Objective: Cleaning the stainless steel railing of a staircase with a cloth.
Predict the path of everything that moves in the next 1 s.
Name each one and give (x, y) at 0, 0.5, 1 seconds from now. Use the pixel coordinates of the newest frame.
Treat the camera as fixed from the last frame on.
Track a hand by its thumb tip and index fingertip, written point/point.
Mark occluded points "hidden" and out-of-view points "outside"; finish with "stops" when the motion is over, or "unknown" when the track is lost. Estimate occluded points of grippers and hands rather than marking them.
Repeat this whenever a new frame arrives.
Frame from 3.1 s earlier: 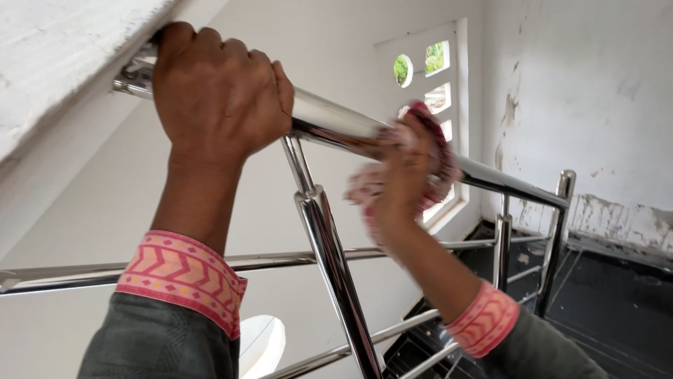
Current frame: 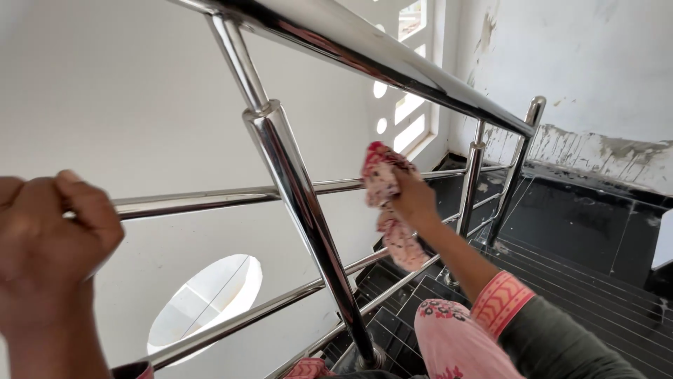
pink and red patterned cloth: (389, 198) (365, 274) (288, 190)
left hand: (18, 206)/(33, 222) (31, 207)/(33, 243) (6, 216)/(14, 242)
right hand: (396, 197)/(394, 168) (358, 307)/(353, 288) (273, 229)/(278, 192)

